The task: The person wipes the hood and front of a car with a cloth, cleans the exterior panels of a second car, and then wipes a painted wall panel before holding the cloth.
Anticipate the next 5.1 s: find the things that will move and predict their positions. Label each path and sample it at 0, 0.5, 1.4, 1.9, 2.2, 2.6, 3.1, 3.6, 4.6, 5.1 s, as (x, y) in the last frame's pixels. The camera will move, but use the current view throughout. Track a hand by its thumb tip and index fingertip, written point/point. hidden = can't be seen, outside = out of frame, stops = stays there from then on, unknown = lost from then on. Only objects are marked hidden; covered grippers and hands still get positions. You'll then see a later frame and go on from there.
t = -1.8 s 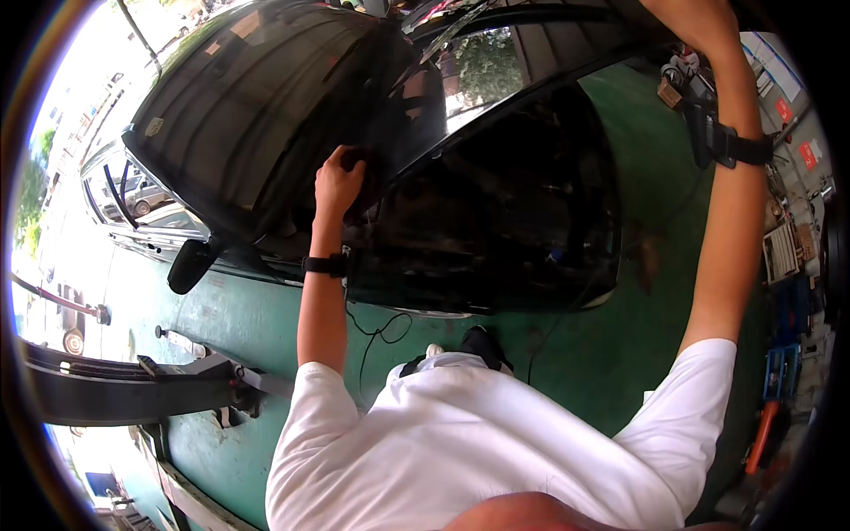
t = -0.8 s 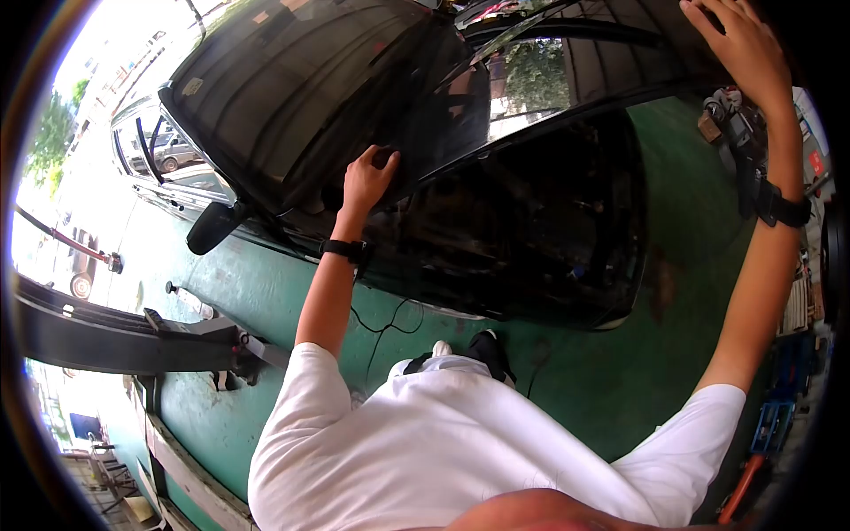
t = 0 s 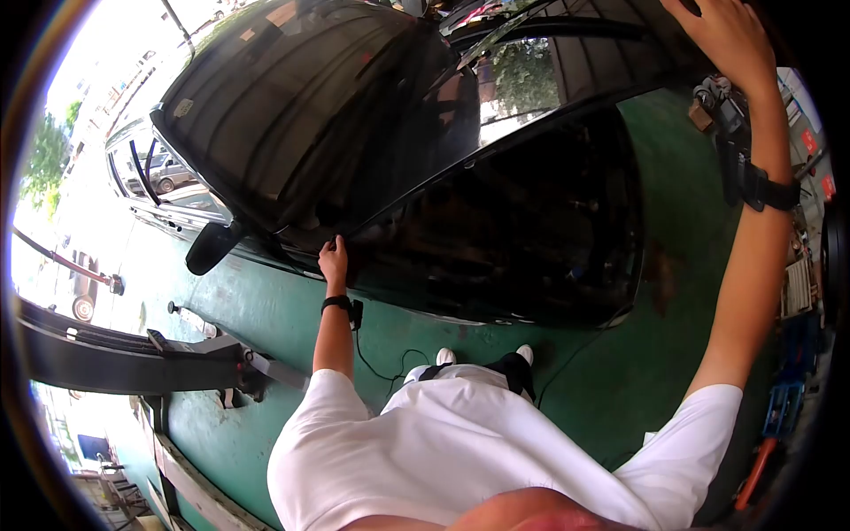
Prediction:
dark maroon cloth: (335, 242) (429, 267) (519, 293) (562, 311) (578, 302) (554, 301) (598, 302) (632, 313) (654, 280) (639, 294)
left hand: (341, 234)/(338, 241) (438, 260)/(425, 260) (533, 279)/(514, 276) (572, 296)/(562, 291) (591, 293)/(577, 288) (559, 289)/(551, 283) (604, 295)/(592, 294) (639, 299)/(623, 298) (682, 295)/(685, 280) (644, 328)/(641, 314)
right hand: outside/(688, 3) (539, 307)/(552, 302) (566, 331)/(559, 300) (568, 328)/(566, 313) (575, 324)/(579, 323) (563, 322)/(568, 321) (621, 306)/(623, 304) (631, 289)/(615, 290) (658, 262)/(642, 266) (636, 283)/(636, 272)

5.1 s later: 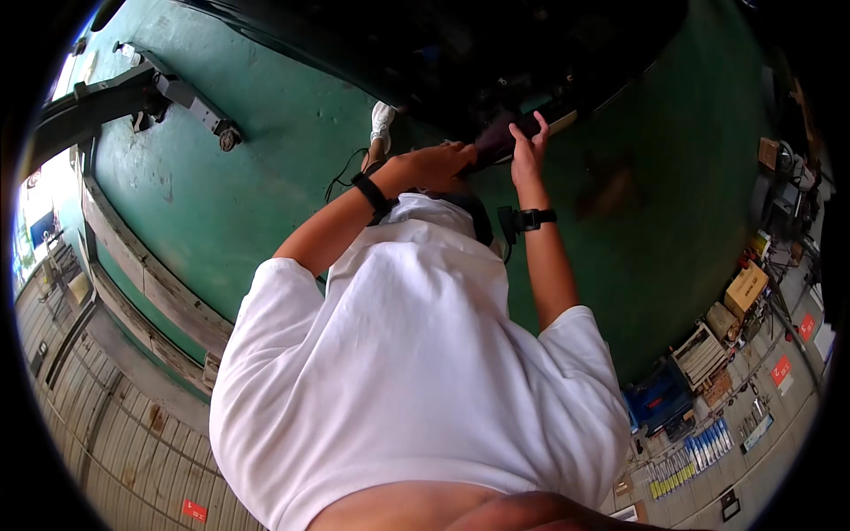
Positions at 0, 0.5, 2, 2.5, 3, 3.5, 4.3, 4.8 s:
dark maroon cloth: (497, 138) (381, 111) (391, 80) (378, 61) (438, 111) (417, 96) (363, 58) (421, 91)
left hand: (461, 181)/(472, 161) (363, 95)/(349, 92) (409, 61)/(419, 46) (361, 54)/(379, 34) (409, 105)/(433, 88) (416, 90)/(431, 72) (367, 50)/(372, 37) (410, 96)/(428, 77)
right hand: (509, 125)/(526, 116) (434, 90)/(442, 86) (414, 102)/(444, 92) (392, 67)/(406, 56) (474, 121)/(493, 130) (416, 89)/(418, 90) (352, 64)/(392, 70) (435, 93)/(457, 109)

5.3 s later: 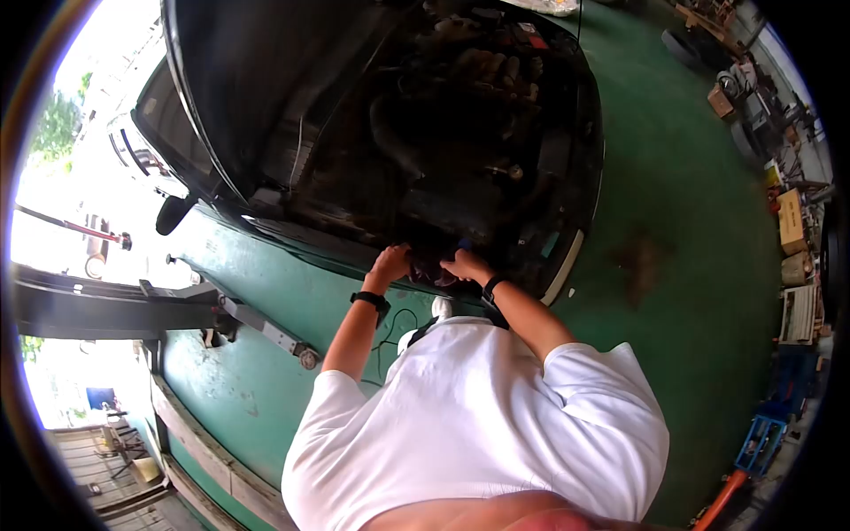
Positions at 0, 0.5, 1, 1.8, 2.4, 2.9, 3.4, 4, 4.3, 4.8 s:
dark maroon cloth: (425, 265) (483, 286) (469, 283) (542, 285) (543, 289) (517, 293) (519, 291) (522, 292) (527, 291) (562, 294)
left hand: (406, 257)/(409, 249) (474, 293)/(471, 289) (459, 287)/(450, 290) (549, 322)/(553, 301) (479, 291)/(474, 264) (478, 295)/(473, 267) (481, 296)/(475, 269) stops
right hand: (439, 266)/(454, 271) (497, 281)/(506, 283) (473, 268)/(470, 282) (544, 285)/(539, 290) (549, 296)/(547, 278) (510, 298)/(513, 299) (513, 295)/(519, 293) (521, 303)/(530, 293) (525, 301)/(533, 292) (557, 300)/(566, 294)

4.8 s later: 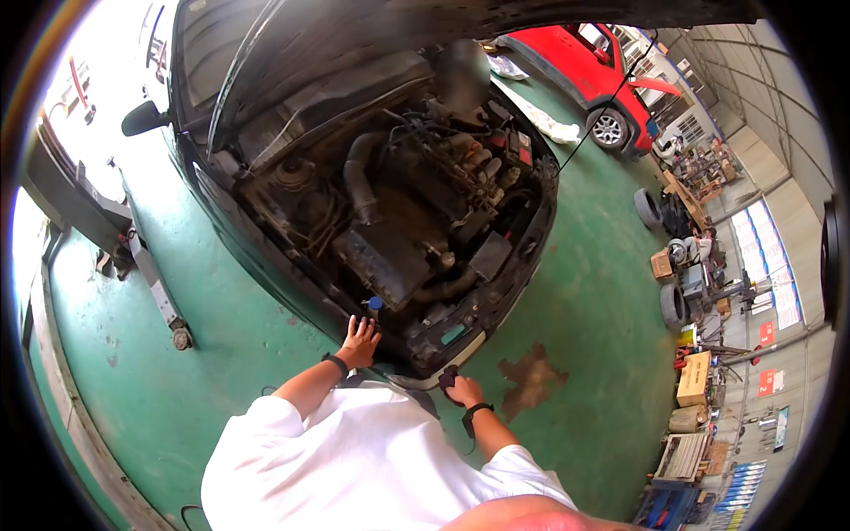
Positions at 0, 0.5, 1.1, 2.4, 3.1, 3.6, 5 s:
dark maroon cloth: (449, 381) (429, 369) (464, 391) (570, 301) (596, 209) (619, 167) (644, 135)
left hand: (370, 356)/(377, 332) (370, 355)/(377, 332) (397, 367)/(392, 339) (564, 295)/(553, 295) (596, 195)/(596, 198) (629, 170)/(621, 155) (648, 136)/(643, 127)
right hand: (443, 385)/(452, 383) (424, 378)/(428, 379) (464, 398)/(465, 393) (576, 306)/(572, 308) (599, 219)/(592, 216) (618, 177)/(613, 173) (644, 142)/(642, 139)

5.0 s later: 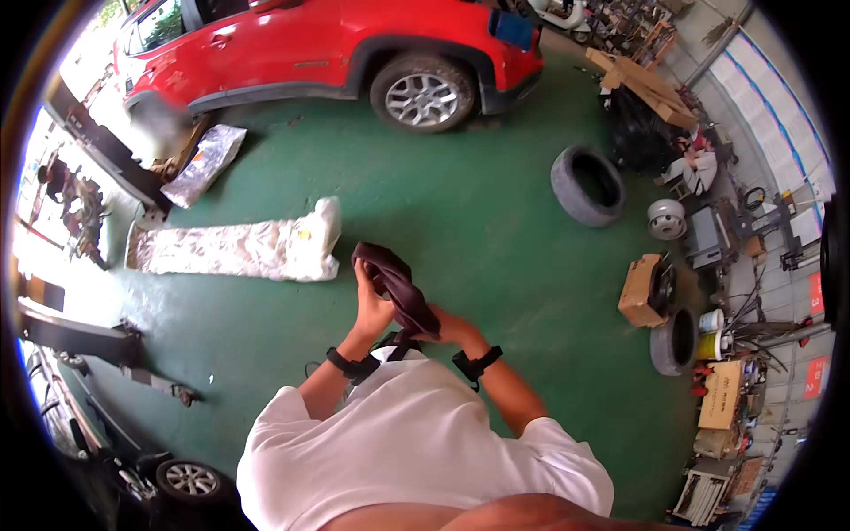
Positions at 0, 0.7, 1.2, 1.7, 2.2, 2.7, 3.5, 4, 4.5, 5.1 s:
dark maroon cloth: (397, 288) (515, 134) (541, 48) (559, 31) (551, 19) (543, 13) outside outside outside outside
left hand: (415, 294)/(371, 252) (504, 123)/(503, 119) (547, 54)/(531, 35) (558, 34)/(552, 31) (552, 24)/(544, 17) (547, 16)/(538, 7) (534, 0)/outside outside outside outside
right hand: (408, 340)/(399, 314) (527, 133)/(521, 142) (543, 58)/(543, 52) (555, 32)/(556, 28) (555, 21)/(550, 14) (548, 17)/(541, 12) (541, 1)/outside outside outside outside

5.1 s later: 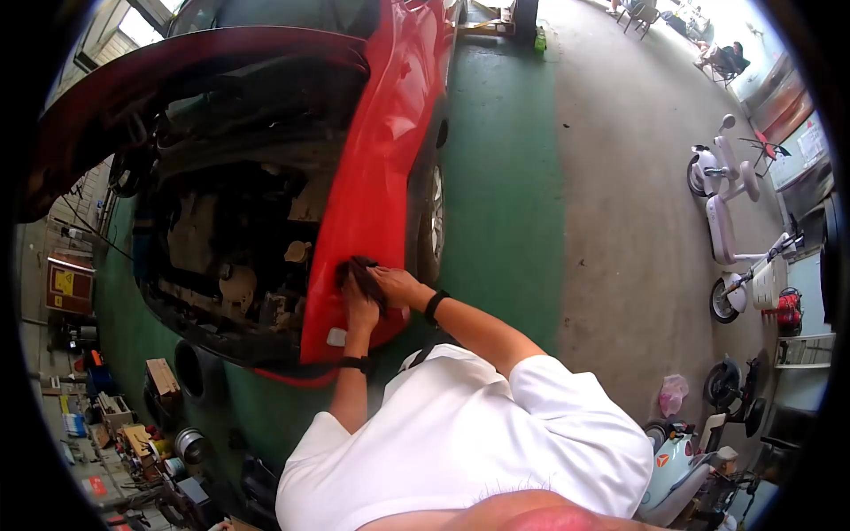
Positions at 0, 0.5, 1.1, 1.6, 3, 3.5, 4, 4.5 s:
dark maroon cloth: (363, 279) (382, 188) (396, 125) (415, 101) (438, 50) outside outside outside
left hand: (372, 281)/(351, 263) (396, 180)/(374, 173) (408, 129)/(390, 117) (428, 101)/(406, 102) (445, 48)/(426, 53) outside outside outside
right hand: (380, 296)/(367, 268) (407, 211)/(386, 183) (415, 137)/(398, 124) (430, 106)/(410, 98) (448, 54)/(434, 46) outside outside outside

